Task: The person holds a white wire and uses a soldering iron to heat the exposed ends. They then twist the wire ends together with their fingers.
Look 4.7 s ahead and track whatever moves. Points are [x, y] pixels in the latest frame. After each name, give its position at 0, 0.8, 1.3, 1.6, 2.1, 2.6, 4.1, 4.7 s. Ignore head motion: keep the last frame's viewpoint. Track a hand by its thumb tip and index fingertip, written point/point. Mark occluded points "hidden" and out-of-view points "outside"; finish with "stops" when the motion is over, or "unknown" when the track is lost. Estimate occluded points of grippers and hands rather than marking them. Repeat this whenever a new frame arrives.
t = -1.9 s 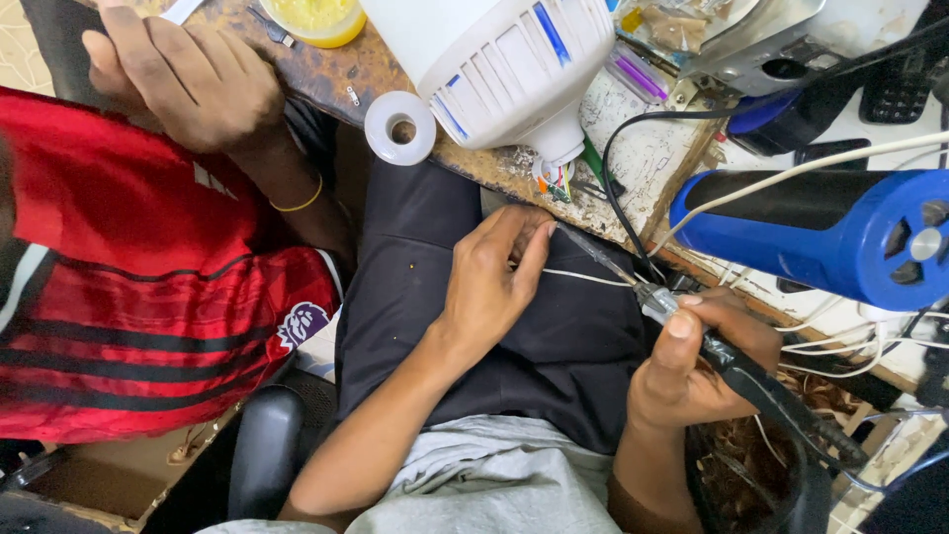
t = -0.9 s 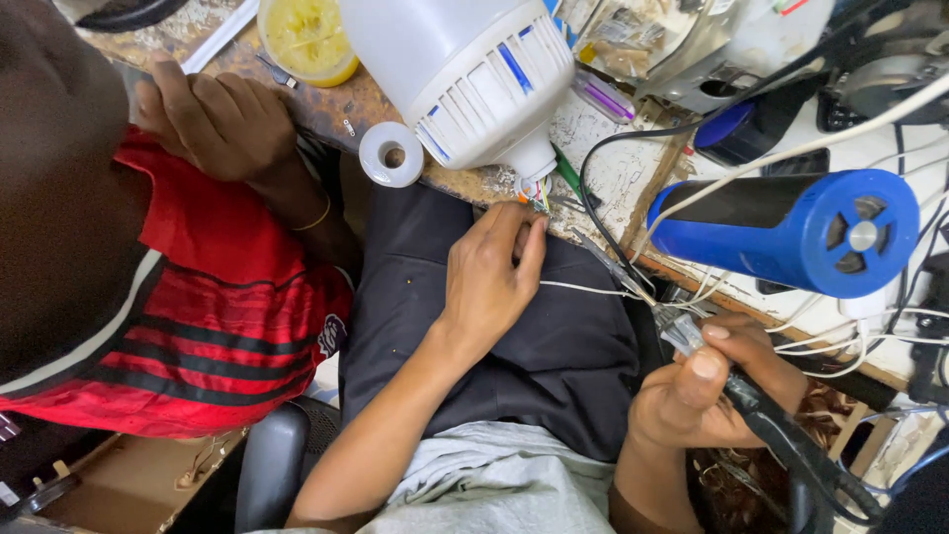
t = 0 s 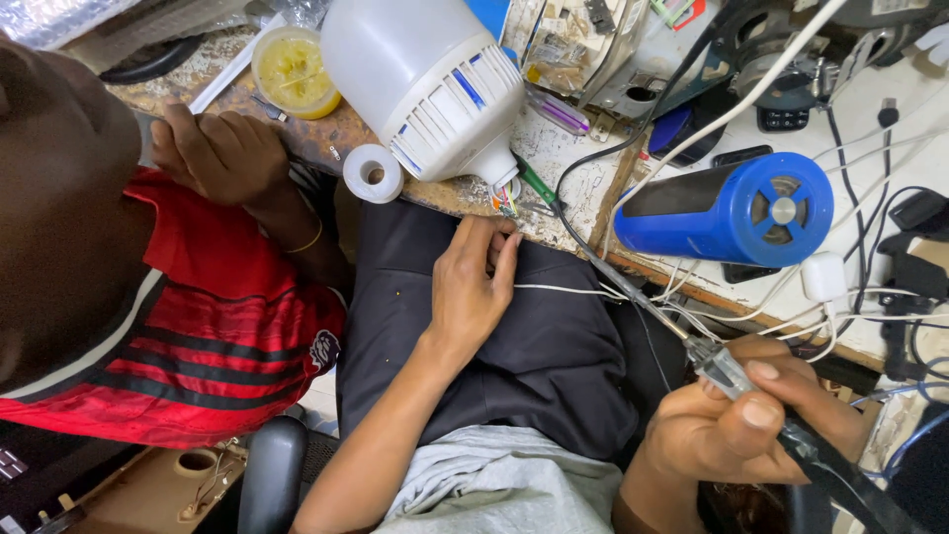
black soldering iron: [764, 408] [838, 454] outside outside [748, 399] [660, 285] [660, 266] [658, 266]
right hand: [770, 394]/[771, 380] [857, 493]/[863, 437] [934, 294]/outside [929, 324]/outside [791, 435]/[774, 395] [637, 252]/[629, 252] [632, 235]/[632, 242] [629, 233]/[627, 238]

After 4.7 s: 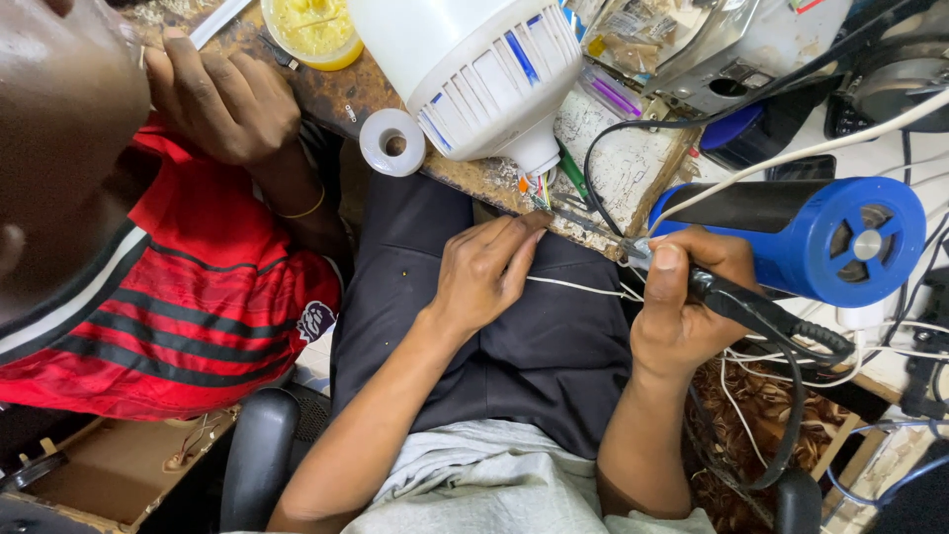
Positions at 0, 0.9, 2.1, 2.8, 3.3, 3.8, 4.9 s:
black soldering iron: [701, 285] [704, 279] [708, 271] [797, 411] outside outside [700, 280]
right hand: [675, 244]/[670, 248] [678, 236]/[667, 240] [683, 232]/[673, 233] [829, 434]/[814, 385] outside outside [675, 246]/[675, 248]

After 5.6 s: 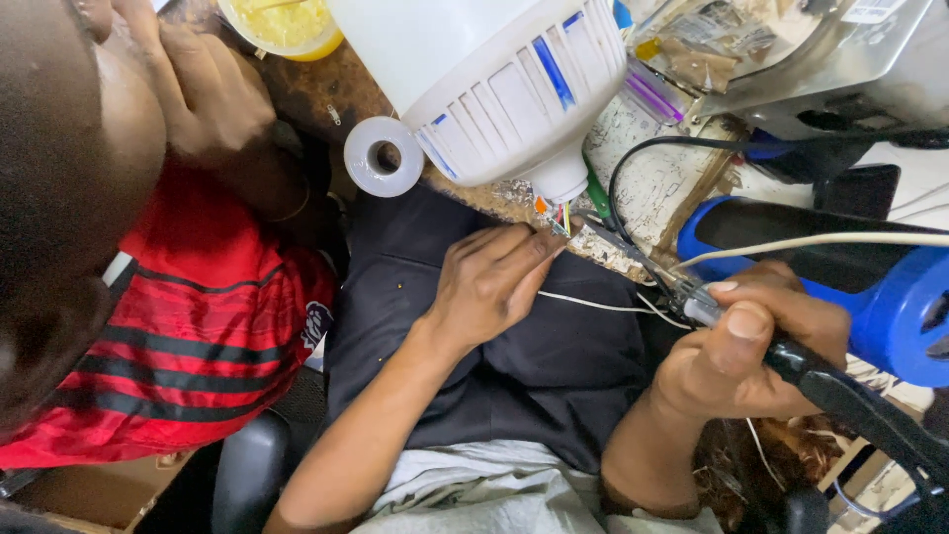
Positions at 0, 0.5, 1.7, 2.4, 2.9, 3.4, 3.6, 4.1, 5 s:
black soldering iron: [771, 349] [764, 339] [769, 335] [797, 385] [802, 394] [818, 401] [820, 401] [819, 410] [826, 419]
left hand: [552, 246]/[561, 238] [556, 247]/[556, 243] [557, 246]/[549, 253] [557, 250]/[562, 237] [568, 245]/[542, 263] [581, 243]/[543, 277] [579, 243]/[552, 269] [545, 242]/[546, 231] [528, 215]/[529, 186]
right hand: [752, 312]/[745, 303] [746, 301]/[733, 294] [748, 296]/[734, 289] [775, 346]/[765, 332] [774, 354]/[764, 337] [800, 358]/[789, 343] [806, 358]/[792, 342] [802, 367]/[791, 351] [813, 377]/[783, 359]

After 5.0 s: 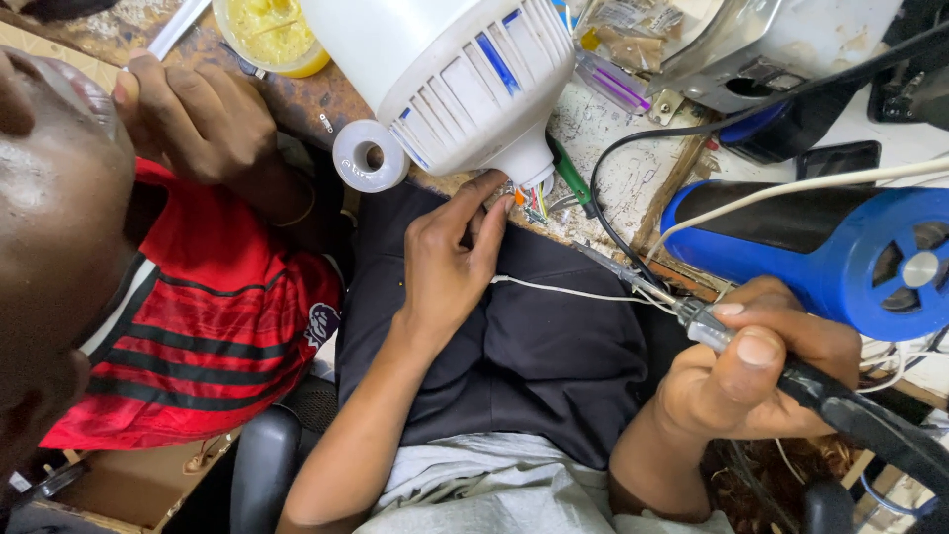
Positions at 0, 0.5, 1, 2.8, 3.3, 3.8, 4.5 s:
small green circuit board with coloured wires: [534, 209] [536, 211] [533, 207] [545, 189] [549, 193] [541, 203] [545, 205]
left hand: [506, 204]/[507, 177] [524, 210]/[495, 226] [528, 199]/[470, 223] [530, 192]/[531, 163] [534, 197]/[535, 167] [525, 203]/[526, 183] [526, 202]/[527, 173]

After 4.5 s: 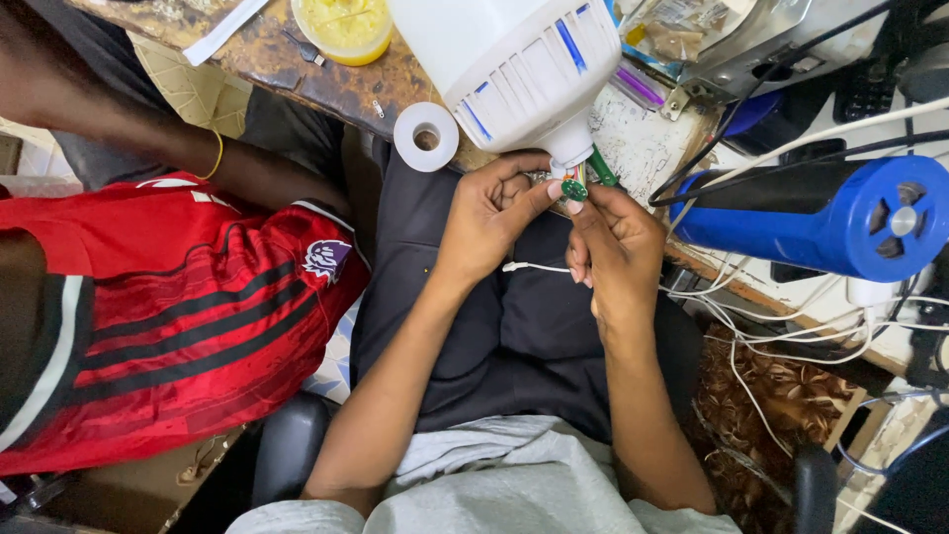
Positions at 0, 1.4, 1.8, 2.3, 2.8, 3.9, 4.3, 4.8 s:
small green circuit board with coloured wires: [574, 190] [583, 190] [589, 176] [611, 170] [621, 179] [620, 180] [621, 182] [613, 176]
left hand: [557, 188]/[555, 163] [562, 191]/[561, 197] [565, 190]/[575, 195] [569, 200]/[578, 192] [571, 204]/[578, 194] [562, 209]/[574, 202] [568, 207]/[575, 200] [583, 214]/[583, 189]
right hand: [572, 201]/[565, 189] [576, 218]/[569, 216] [583, 211]/[573, 206] [577, 219]/[570, 214] [576, 226]/[574, 219] [589, 222]/[582, 213] [590, 223]/[587, 218] [598, 209]/[592, 208]

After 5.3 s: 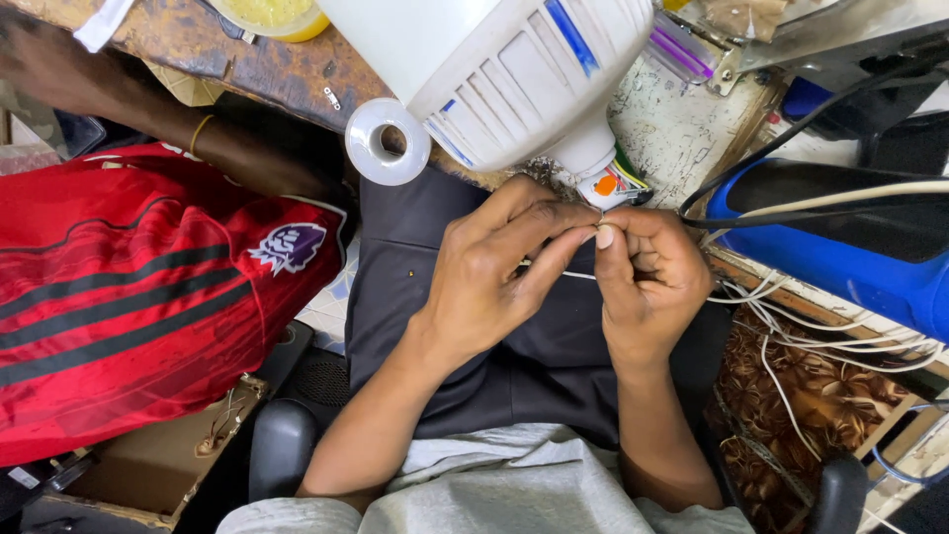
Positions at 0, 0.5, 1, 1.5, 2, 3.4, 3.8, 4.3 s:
small green circuit board with coloured wires: [630, 187] [622, 194] [623, 187] [623, 180] [626, 180] [596, 196] [584, 212] [597, 198]
left hand: [583, 234]/[598, 213] [553, 206]/[554, 213] [581, 211]/[576, 244] [588, 206]/[592, 216] [582, 205]/[589, 196] [550, 183]/[542, 211] [554, 196]/[525, 228] [560, 180]/[526, 231]
right hand: [610, 226]/[607, 223] [623, 220]/[618, 226] [623, 217]/[622, 219] [598, 210]/[594, 212] [594, 212]/[589, 214] [593, 199]/[599, 205] [558, 203]/[596, 211] [587, 203]/[604, 209]

